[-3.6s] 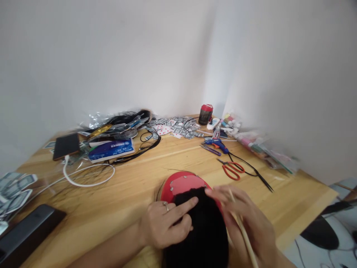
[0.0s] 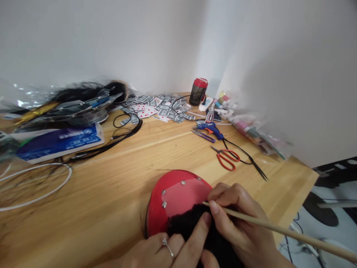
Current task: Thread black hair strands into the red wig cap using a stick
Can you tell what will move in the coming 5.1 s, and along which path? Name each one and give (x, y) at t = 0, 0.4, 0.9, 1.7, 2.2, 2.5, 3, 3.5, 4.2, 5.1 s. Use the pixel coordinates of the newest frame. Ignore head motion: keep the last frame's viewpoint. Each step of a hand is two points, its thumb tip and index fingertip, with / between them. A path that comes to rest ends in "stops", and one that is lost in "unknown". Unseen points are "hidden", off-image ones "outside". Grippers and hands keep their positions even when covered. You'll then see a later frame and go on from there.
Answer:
long wooden hook stick: (282, 230) (281, 225) (287, 210) (285, 185) (276, 182) (281, 183) (284, 184) (278, 179) (268, 173) (259, 171)
thin bunch of black hair strands: hidden hidden hidden (192, 203) (199, 214) (183, 209) (191, 208) hidden hidden (171, 218)
right hand: (210, 200)/(221, 216) (210, 199)/(218, 214) (210, 193)/(217, 206) (216, 190)/(222, 208) (220, 191)/(222, 204) (221, 193)/(223, 206) (222, 194)/(223, 209) (218, 192)/(221, 206) (219, 186)/(216, 205) (219, 182)/(215, 197)

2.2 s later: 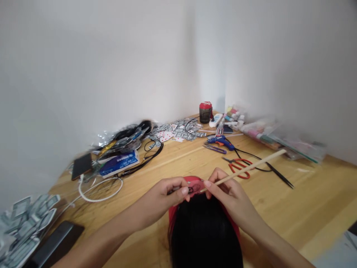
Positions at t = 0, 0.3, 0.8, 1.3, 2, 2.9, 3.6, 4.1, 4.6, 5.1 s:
long wooden hook stick: (243, 170) (246, 171) (248, 171) (245, 169) (242, 166) (236, 166) (236, 166) (244, 168) (235, 167) (243, 170)
thin bunch of black hair strands: (189, 190) (183, 192) (189, 192) hidden hidden (177, 196) (174, 191) (176, 191) (175, 188) (178, 186)
left hand: (195, 186)/(189, 201) (198, 191)/(189, 203) (200, 192)/(195, 203) (197, 196)/(194, 202) (192, 200)/(197, 199) (188, 196)/(197, 201) (184, 188)/(195, 195) (185, 189)/(195, 197) (182, 185)/(187, 195) (177, 178)/(175, 191)
right hand: (204, 179)/(211, 191) (204, 179)/(212, 192) (204, 180)/(211, 194) (204, 180)/(211, 193) (205, 177)/(209, 193) (206, 175)/(210, 189) (205, 179)/(208, 193) (206, 180)/(207, 193) (207, 179)/(211, 191) (202, 181)/(203, 194)

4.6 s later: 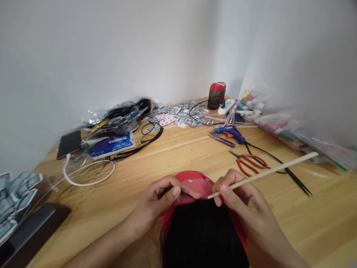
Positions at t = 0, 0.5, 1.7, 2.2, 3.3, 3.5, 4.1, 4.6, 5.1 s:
long wooden hook stick: (263, 174) (278, 183) (275, 181) (260, 174) (246, 165) (251, 165) (265, 167) (274, 169) hidden
thin bunch of black hair strands: (173, 189) (177, 186) (173, 183) (171, 181) (174, 183) (175, 184) (175, 188) (124, 218) (118, 262)
left hand: (182, 186)/(187, 198) (177, 178)/(172, 191) (173, 175)/(171, 187) (173, 175)/(169, 185) (175, 174)/(172, 187) (176, 176)/(173, 189) (177, 181)/(178, 193) (126, 207)/(128, 214) (123, 252)/(136, 246)
right hand: (218, 183)/(221, 200) (210, 185)/(209, 202) (206, 185)/(209, 204) (206, 183)/(211, 200) (205, 176)/(217, 196) (206, 177)/(219, 200) (212, 176)/(224, 203) (214, 173)/(225, 195) outside/(335, 137)

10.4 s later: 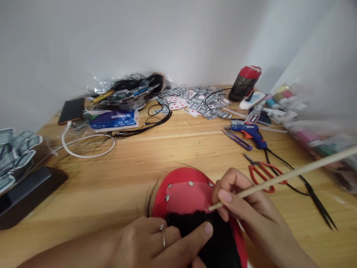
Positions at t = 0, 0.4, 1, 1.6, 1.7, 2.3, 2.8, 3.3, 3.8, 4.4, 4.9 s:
long wooden hook stick: (284, 177) (281, 177) (289, 182) (293, 185) (290, 184) (278, 184) (271, 182) (266, 182) (295, 191) (308, 212) (306, 224)
thin bunch of black hair strands: hidden hidden (199, 207) hidden hidden hidden hidden (179, 215) (183, 211) (183, 206) (185, 208)
right hand: (217, 187)/(222, 203) (218, 185)/(223, 201) (218, 187)/(220, 204) (221, 190)/(223, 206) (221, 190)/(223, 207) (222, 187)/(222, 202) (224, 186)/(224, 201) (226, 187)/(226, 202) (226, 196)/(228, 212) (224, 202)/(226, 221) (229, 206)/(227, 222)

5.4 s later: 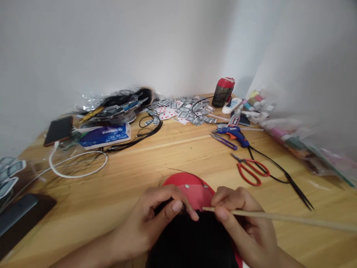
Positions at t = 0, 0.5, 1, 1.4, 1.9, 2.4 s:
long wooden hook stick: (282, 218) (273, 191) (289, 209) (289, 206) (266, 189) (266, 186)
thin bunch of black hair strands: (182, 209) (179, 204) (175, 194) (174, 194) (175, 192) (177, 199)
left hand: (185, 201)/(195, 218) (183, 195)/(195, 210) (179, 185)/(181, 199) (179, 185)/(181, 200) (176, 183)/(181, 202) (179, 189)/(186, 207)
right hand: (218, 204)/(222, 221) (220, 197)/(226, 211) (213, 199)/(217, 214) (211, 200)/(215, 216) (212, 192)/(220, 207) (214, 190)/(224, 208)

